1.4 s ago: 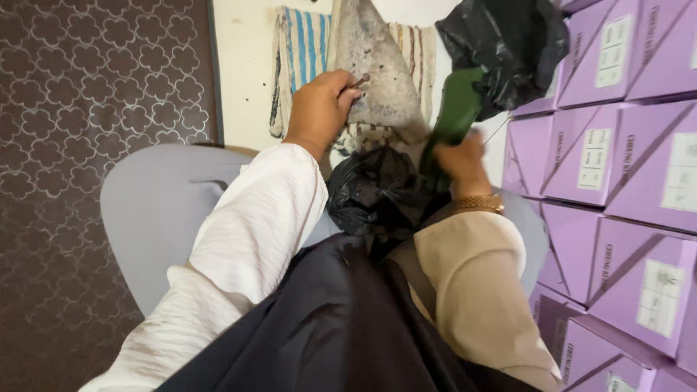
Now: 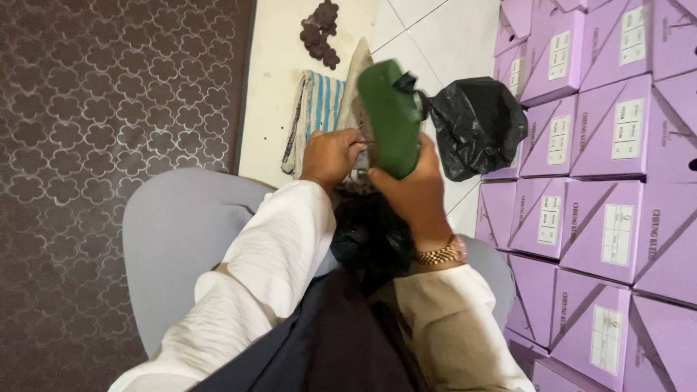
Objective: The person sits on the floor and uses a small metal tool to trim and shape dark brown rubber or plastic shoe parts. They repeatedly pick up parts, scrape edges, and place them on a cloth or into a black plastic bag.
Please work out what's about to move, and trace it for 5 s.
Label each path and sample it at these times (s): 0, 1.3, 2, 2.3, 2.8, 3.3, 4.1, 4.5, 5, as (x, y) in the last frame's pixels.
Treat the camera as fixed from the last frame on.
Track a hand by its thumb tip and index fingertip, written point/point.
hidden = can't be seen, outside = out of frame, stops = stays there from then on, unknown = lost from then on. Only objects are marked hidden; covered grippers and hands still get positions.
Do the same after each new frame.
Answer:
green plastic shoe last: (392, 120) (385, 122) (381, 125) (426, 98) (451, 153) (442, 168) (444, 176) stops
small metal punch tool: (363, 143) hidden hidden (364, 143) (364, 134) (352, 129) (368, 154) (367, 157) (396, 160)
left hand: (367, 142)/(363, 140) (371, 136)/(371, 127) (367, 135)/(363, 139) (370, 137)/(371, 130) (370, 136)/(369, 123) (363, 147)/(356, 128) (361, 152)/(359, 131) (358, 155)/(355, 138) (353, 152)/(360, 138)
right hand: (374, 174)/(414, 133) (369, 174)/(408, 144) (366, 170)/(406, 142) (380, 149)/(423, 121) (425, 175)/(461, 162) (416, 185)/(459, 174) (360, 145)/(362, 145) (367, 158)/(370, 149) (382, 167)/(388, 149)

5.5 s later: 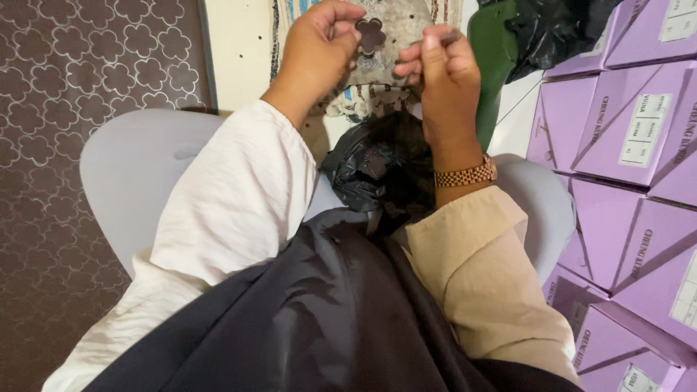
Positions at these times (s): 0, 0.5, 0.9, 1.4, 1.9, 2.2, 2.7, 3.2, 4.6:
small metal punch tool: (436, 44) (409, 43) (401, 46) (391, 57) (389, 55) (389, 55) (378, 50) (370, 43) (369, 33)
dark brown flower-shaped piece: (369, 35) (368, 38) (369, 40) (367, 45) (366, 46) (364, 51) (359, 25) (362, 25) (366, 13)
left hand: (370, 21)/outside (367, 28)/(366, 2) (368, 30)/(371, 7) (372, 32)/(377, 24) (367, 34)/(370, 28) (363, 37)/(365, 32) (355, 18)/(357, 11) (360, 18)/(367, 7) (352, 19)/(339, 8)
right hand: (432, 26)/(420, 21) (406, 42)/(403, 30) (394, 48)/(392, 36) (381, 55)/(381, 45) (370, 41)/(376, 45) (366, 38)/(374, 44) (376, 51)/(383, 44) (374, 50)/(381, 53) (377, 47)/(380, 52)

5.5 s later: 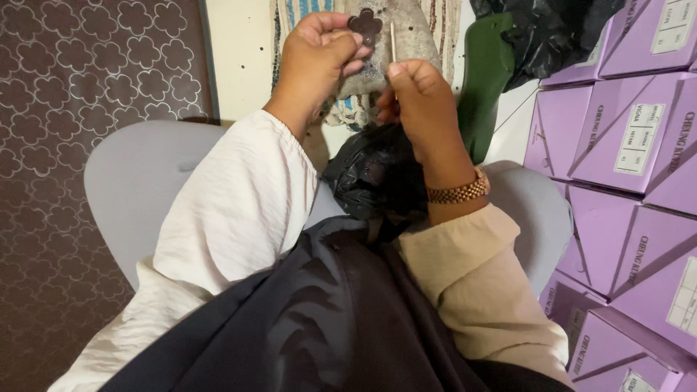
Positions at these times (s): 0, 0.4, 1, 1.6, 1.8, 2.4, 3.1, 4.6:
small metal punch tool: (393, 50) (381, 51) (379, 54) (398, 51) (402, 42) (396, 45) (388, 48) (429, 34)
dark brown flower-shaped piece: (365, 25) (369, 28) (364, 28) (371, 27) (365, 25) (402, 33) (381, 26) (382, 21)
left hand: (359, 32)/(354, 15) (363, 37)/(360, 25) (359, 39)/(366, 18) (362, 38)/(364, 12) (361, 30)/(351, 18) (392, 49)/(398, 35) (389, 38)/(386, 13) (376, 39)/outside
right hand: (394, 67)/(391, 76) (388, 72)/(395, 72) (387, 71)/(395, 76) (402, 63)/(405, 53) (404, 62)/(409, 50) (394, 65)/(391, 52) (391, 70)/(380, 59) (433, 42)/(433, 24)

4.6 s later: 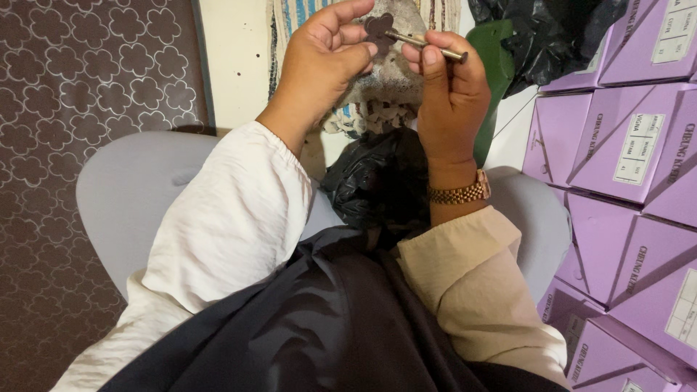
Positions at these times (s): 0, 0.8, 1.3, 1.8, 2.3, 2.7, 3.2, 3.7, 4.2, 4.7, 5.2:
small metal punch tool: (426, 45) (405, 57) (395, 63) (386, 60) (420, 46) (407, 53) (403, 56) (379, 66) (375, 68) (367, 62) (366, 55)
dark brown flower-shaped piece: (379, 32) (374, 39) (367, 41) (366, 35) (367, 25) (371, 25) (375, 33) (367, 55) (361, 62) stops
left hand: (373, 49)/(371, 4) (358, 36)/(366, 22) (348, 34)/(351, 32) (344, 30)/(357, 22) (350, 26)/(351, 18) (357, 31)/(357, 20) (362, 39)/(367, 27) (364, 50)/(362, 50) (351, 56)/(347, 57) (355, 77)/(346, 57) (359, 65)/(366, 38)
right hand: (430, 53)/(430, 35) (403, 61)/(405, 46) (391, 68)/(395, 60) (390, 71)/(394, 63) (421, 59)/(425, 49) (409, 62)/(413, 55) (406, 63)/(410, 55) (379, 69)/(384, 61) (376, 69)/(378, 62) (369, 61)/(375, 53) (366, 55)/(371, 46)

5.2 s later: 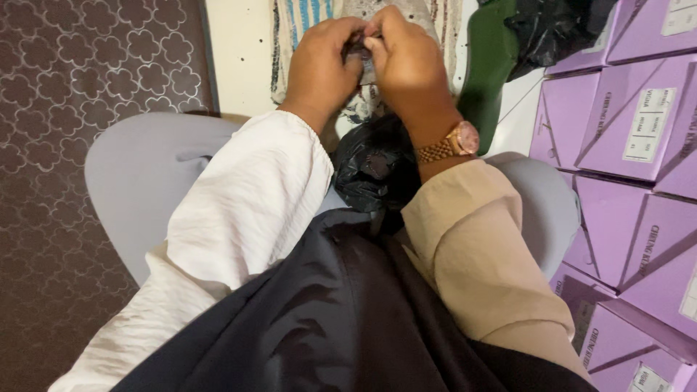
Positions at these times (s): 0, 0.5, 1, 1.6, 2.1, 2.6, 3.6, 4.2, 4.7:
small metal punch tool: (368, 36) (395, 40) (417, 29) (403, 31) (389, 40) (387, 48) (384, 50) (397, 47) (381, 51)
dark brown flower-shaped piece: (358, 46) (360, 46) (368, 18) (367, 23) (366, 38) (366, 50) hidden (362, 57) (361, 55)
left hand: (361, 48)/(368, 19) (362, 52)/(356, 38) (360, 13)/(360, 9) (351, 21)/(355, 20) (357, 30)/(357, 27) (362, 46)/(365, 31) unknown
right hand: (368, 36)/(372, 26) (392, 20)/(400, 12) (419, 21)/(424, 15) (404, 34)/(413, 23) (388, 40)/(393, 33) (380, 34)/(385, 26) (375, 40)/(382, 34) (394, 33)/(400, 21) (377, 51)/(383, 46)

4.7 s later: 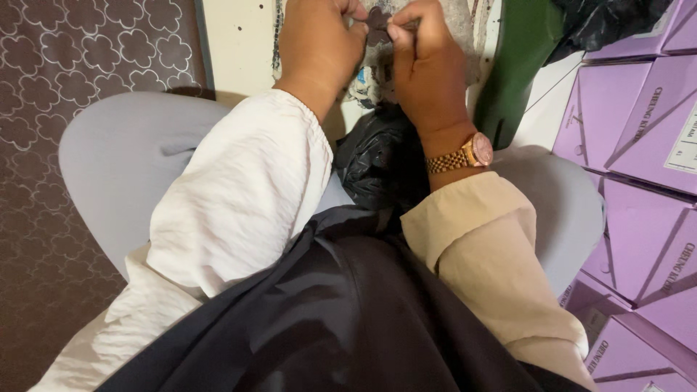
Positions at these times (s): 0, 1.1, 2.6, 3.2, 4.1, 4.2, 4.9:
green plastic shoe last: (516, 61) (524, 40) outside outside outside outside (536, 33)
small metal punch tool: (401, 24) outside (395, 3) (392, 1) outside outside outside
left hand: (364, 25)/(359, 13) (399, 5)/outside outside outside outside outside outside
right hand: (397, 24)/(403, 18) (468, 79)/(548, 46) (415, 41)/outside (424, 37)/outside (490, 34)/outside (495, 43)/(570, 15) (494, 59)/(577, 22)

